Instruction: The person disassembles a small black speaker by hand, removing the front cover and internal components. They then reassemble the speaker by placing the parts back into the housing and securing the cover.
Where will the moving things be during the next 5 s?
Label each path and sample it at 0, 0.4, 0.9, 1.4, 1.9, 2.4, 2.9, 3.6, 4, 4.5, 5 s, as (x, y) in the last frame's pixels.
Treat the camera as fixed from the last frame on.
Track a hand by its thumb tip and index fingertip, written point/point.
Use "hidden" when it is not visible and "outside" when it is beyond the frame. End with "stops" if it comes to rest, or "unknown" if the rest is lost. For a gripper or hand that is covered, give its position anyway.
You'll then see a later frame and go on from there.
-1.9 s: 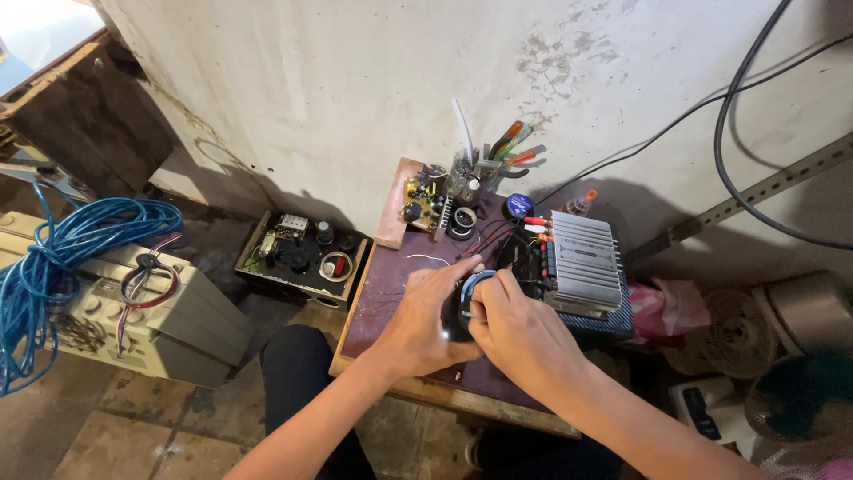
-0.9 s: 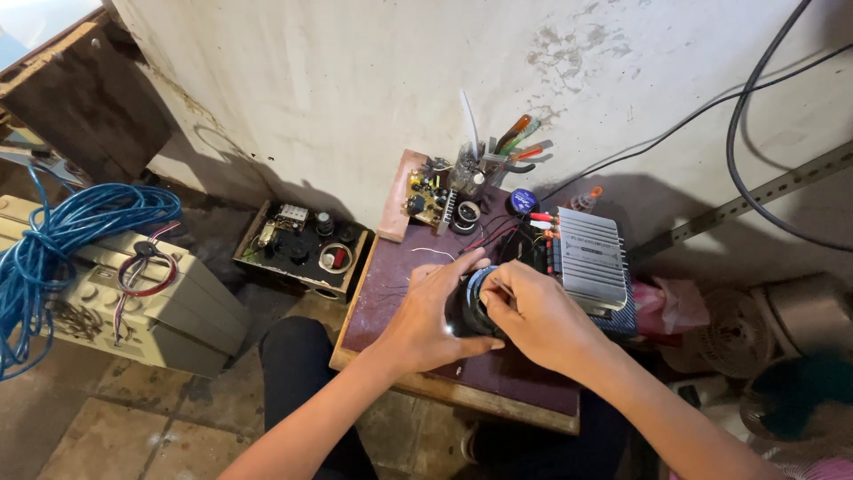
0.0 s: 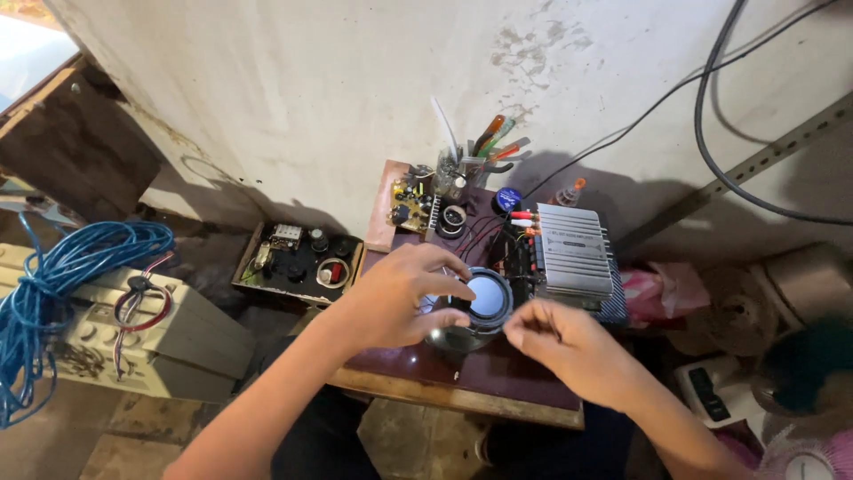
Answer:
black cylindrical speaker housing: (469, 317) (469, 317) (469, 317) (472, 320) (477, 321) (478, 322) (479, 318) (475, 326) (478, 326) (482, 326) (484, 330)
round black speaker cover: (485, 296) (485, 296) (485, 296) (484, 296) (490, 296) (490, 296) (494, 293) (490, 291) (494, 291) (500, 288) hidden
thin black-handled prying tool: hidden hidden (565, 351) hidden hidden hidden hidden (497, 330) hidden hidden hidden
left hand: (467, 324)/(473, 305) (469, 315)/(476, 313) (458, 303)/(455, 300) (458, 296)/(455, 295) (482, 312)/(469, 314) (481, 320)/(471, 309) (487, 318)/(470, 310) (472, 306)/(484, 305) (493, 311)/(474, 312) (499, 315)/(484, 320) (503, 314)/(493, 313)
right hand: (511, 335)/(510, 343) (553, 404)/(542, 387) (555, 363)/(531, 352) (471, 346)/(507, 276) (471, 342)/(504, 277) (477, 340)/(506, 277) (488, 321)/(500, 322) (498, 315)/(508, 321) (510, 309)/(510, 314) (519, 311)/(512, 302) (519, 309)/(512, 304)

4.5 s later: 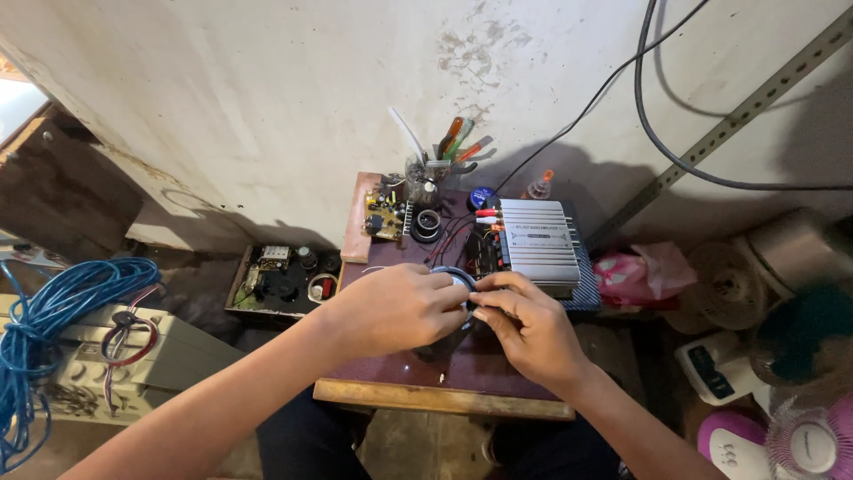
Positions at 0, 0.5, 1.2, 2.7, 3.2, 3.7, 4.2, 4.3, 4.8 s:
black cylindrical speaker housing: (443, 327) (445, 329) (446, 333) (441, 329) (434, 306) (432, 306) (439, 315) stops
left hand: (456, 314)/(443, 320) (459, 312)/(451, 312) (456, 312)/(450, 310) (452, 309)/(445, 305) (457, 332)/(441, 251) (459, 335)/(436, 249) (450, 313)/(450, 304) stops
right hand: (477, 308)/(471, 300) (478, 306)/(470, 301) (476, 306)/(469, 299) (470, 313)/(463, 316) (461, 312)/(469, 312) (465, 310)/(468, 308) (461, 307)/(467, 307) (463, 309)/(464, 306) (467, 310)/(470, 307)

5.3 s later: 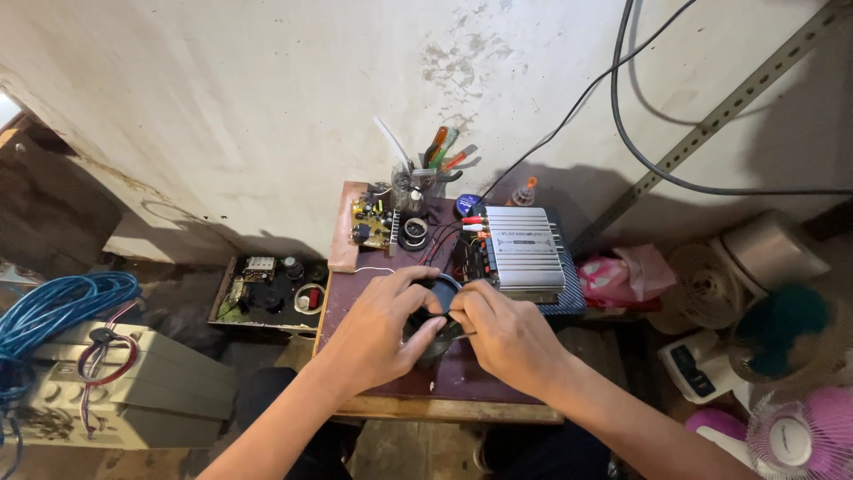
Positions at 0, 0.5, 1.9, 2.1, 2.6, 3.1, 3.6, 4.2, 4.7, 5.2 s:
left hand: (439, 323)/(433, 314) (443, 317)/(435, 308) (450, 314)/(450, 294) (449, 315)/(451, 287) (446, 318)/(447, 292) (444, 298)/(444, 299) (439, 299)/(445, 303) (454, 299)/(443, 302) (425, 298)/(439, 298) (429, 301)/(434, 295)
right hand: (459, 308)/(462, 312) (464, 311)/(462, 305) (463, 299)/(457, 294) (463, 296)/(462, 296) (472, 297)/(462, 289) (468, 298)/(463, 287) (453, 334)/(468, 297) (444, 337)/(467, 297) stops

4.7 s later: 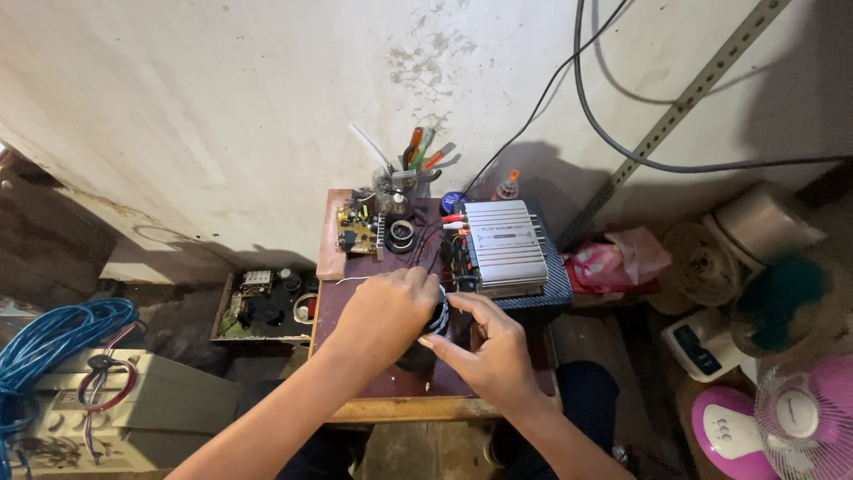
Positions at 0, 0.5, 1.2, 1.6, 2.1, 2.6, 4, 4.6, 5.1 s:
black cylindrical speaker housing: (421, 333) (421, 331) (423, 324) (421, 327) (419, 325) (419, 323) stops
round black speaker cover: hidden (432, 302) (421, 287) (413, 284) (407, 283) (401, 277) (384, 274) (414, 291) (416, 293)
left hand: (408, 300)/(421, 299) (412, 303)/(416, 297) (393, 307)/(405, 294) (395, 303)/(413, 288) (403, 296)/(417, 275) (412, 276)/(412, 262) (395, 278)/(372, 309) (398, 312)/(400, 272) (412, 312)/(396, 264)
right hand: (426, 339)/(446, 299) (425, 338)/(446, 299) (427, 337)/(447, 297) (427, 335)/(446, 296) (427, 334)/(446, 297) (427, 335)/(447, 297) (429, 333)/(448, 295) (434, 339)/(449, 301) (468, 383)/(453, 360)

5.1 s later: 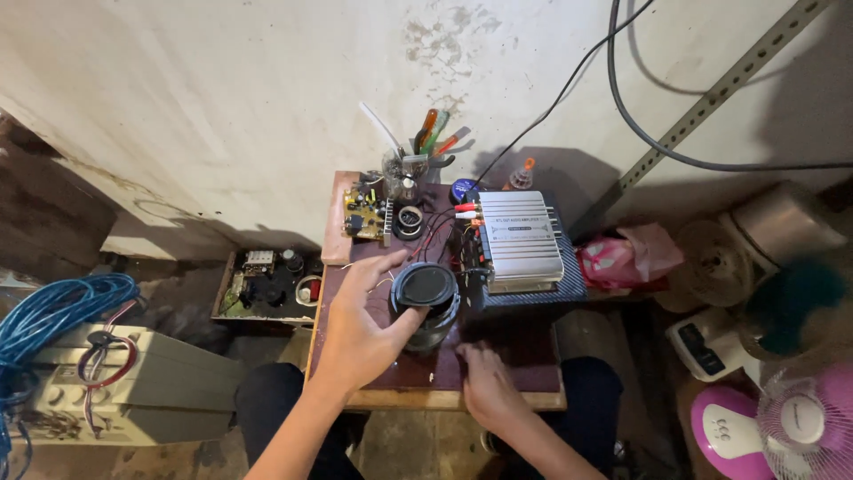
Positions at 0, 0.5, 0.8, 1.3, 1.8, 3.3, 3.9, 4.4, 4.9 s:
black cylindrical speaker housing: (425, 311) (422, 310) (421, 309) (410, 306) (409, 305) (408, 306) (410, 307) (411, 307) (417, 303)
round black speaker cover: (425, 285) (424, 286) (421, 284) (410, 285) (395, 280) (397, 282) (398, 282) (399, 276) (411, 260)
left hand: (420, 305)/(405, 254) (417, 306)/(405, 262) (417, 305)/(404, 262) (412, 307)/(401, 263) (435, 325)/(395, 262) (435, 324)/(398, 260) (440, 324)/(398, 260) (439, 325)/(398, 261) (441, 329)/(397, 270)
right hand: (471, 375)/(457, 352) (473, 382)/(487, 350) (488, 368)/(491, 355) (432, 309)/(415, 288) (399, 281)/(384, 282) (397, 278)/(384, 279) (399, 276)/(386, 276) (396, 275)/(386, 277) (390, 264)/(388, 265)

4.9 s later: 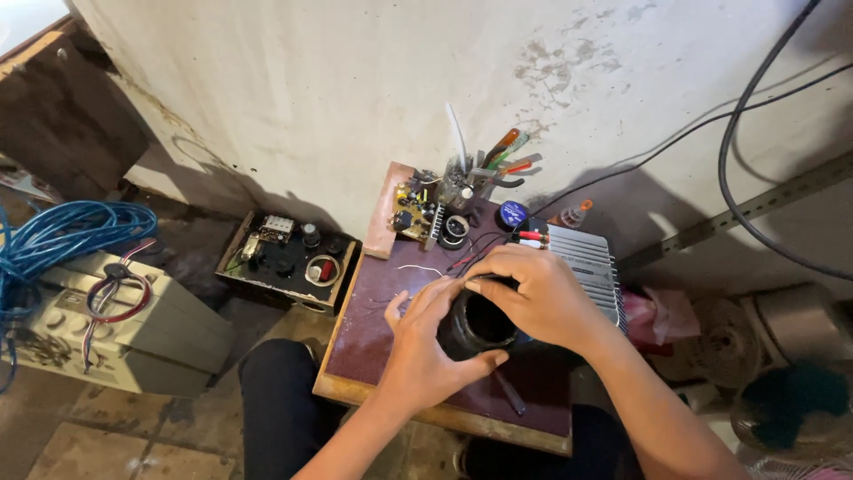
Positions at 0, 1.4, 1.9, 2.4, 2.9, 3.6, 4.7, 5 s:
round black speaker cover: (494, 283) (554, 276) (552, 373) (507, 463) (388, 375) (406, 403) (379, 353) (384, 350)
left hand: (506, 359)/(468, 286) (502, 359)/(469, 281) (536, 366)/(535, 342) (502, 451)/(489, 453) (365, 372)/(368, 379) (377, 379)/(386, 400) (363, 346)/(363, 343) (359, 345)/(364, 337)
right hand: (472, 281)/(468, 281) (561, 247)/(551, 254) (558, 341)/(535, 343) (513, 437)/(528, 464) (523, 438)/(524, 404) (423, 408)/(417, 416) (438, 417)/(436, 424) (483, 404)/(479, 408)

